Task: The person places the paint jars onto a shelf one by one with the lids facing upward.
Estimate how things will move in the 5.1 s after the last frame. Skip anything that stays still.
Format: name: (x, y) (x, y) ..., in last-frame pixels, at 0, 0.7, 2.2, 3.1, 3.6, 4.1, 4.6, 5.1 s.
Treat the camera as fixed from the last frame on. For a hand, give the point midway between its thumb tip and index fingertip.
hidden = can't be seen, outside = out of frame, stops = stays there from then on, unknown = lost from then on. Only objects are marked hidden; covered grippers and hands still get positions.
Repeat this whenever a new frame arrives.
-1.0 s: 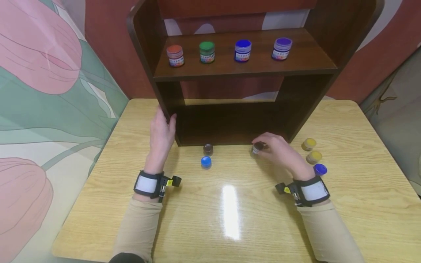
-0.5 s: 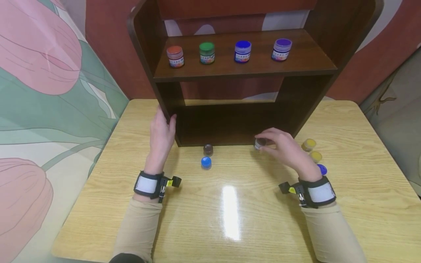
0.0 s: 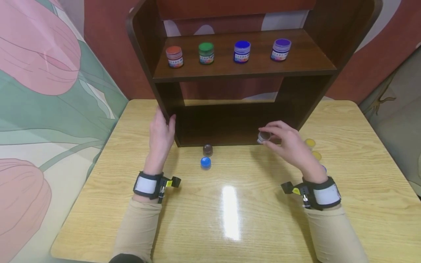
large brown paint jar: (264, 137) (273, 129) (314, 71) (319, 53) (316, 49) stops
right hand: (263, 137) (275, 129) (317, 64) (322, 46) (320, 41) (322, 41) (321, 37) (304, 60)

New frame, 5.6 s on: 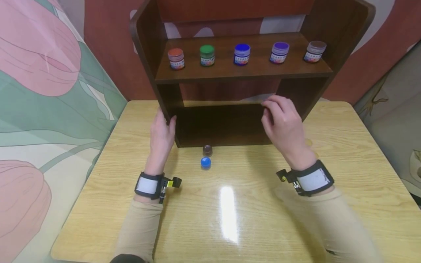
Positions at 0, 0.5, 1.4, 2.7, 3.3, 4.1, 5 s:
small light blue paint jar: (206, 163) (206, 163) (205, 161) (218, 160) (221, 163) (222, 166) (224, 158)
right hand: (267, 105) (224, 142) (204, 172) (217, 164) (217, 166) (221, 166) (220, 158)

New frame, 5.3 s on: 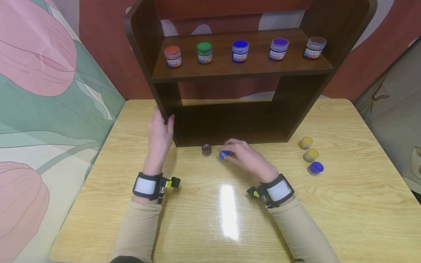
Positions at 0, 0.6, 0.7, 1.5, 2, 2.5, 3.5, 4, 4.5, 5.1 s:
small light blue paint jar: (225, 155) (229, 149) (230, 149) (245, 137) (253, 134) (261, 129) (271, 125) stops
right hand: (222, 154) (228, 149) (229, 148) (244, 135) (253, 132) (262, 127) (275, 123) (276, 120) (277, 124) (278, 126)

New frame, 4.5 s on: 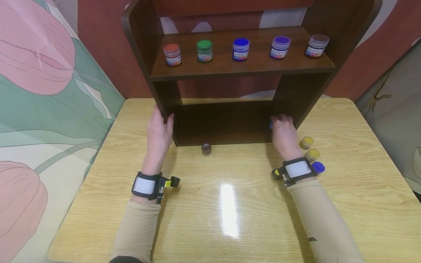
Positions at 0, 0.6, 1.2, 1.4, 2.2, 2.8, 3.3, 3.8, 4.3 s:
right hand: (278, 123) (279, 125) (275, 123) (262, 121) (216, 140) (203, 150) (207, 152) (209, 150) (212, 152)

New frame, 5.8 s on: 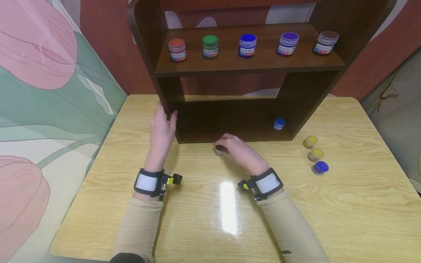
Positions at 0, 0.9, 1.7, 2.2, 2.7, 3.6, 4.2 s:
small dark brown paint jar: (219, 150) (224, 142) (245, 128) (253, 123) (262, 122) (259, 126) (257, 125)
right hand: (218, 150) (222, 142) (244, 126) (254, 121) (262, 120) (260, 124) (259, 124)

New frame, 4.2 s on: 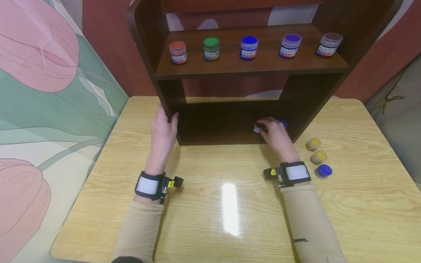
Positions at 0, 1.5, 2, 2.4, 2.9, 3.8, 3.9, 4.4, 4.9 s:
small yellow paint jar: (313, 145) (313, 145) (313, 145) (313, 145) (313, 145) (313, 143) (311, 143) (304, 145) (295, 141)
right hand: (261, 126) (264, 120) (279, 131) (303, 140) (313, 141) (311, 142) (310, 142) (304, 144) (293, 140)

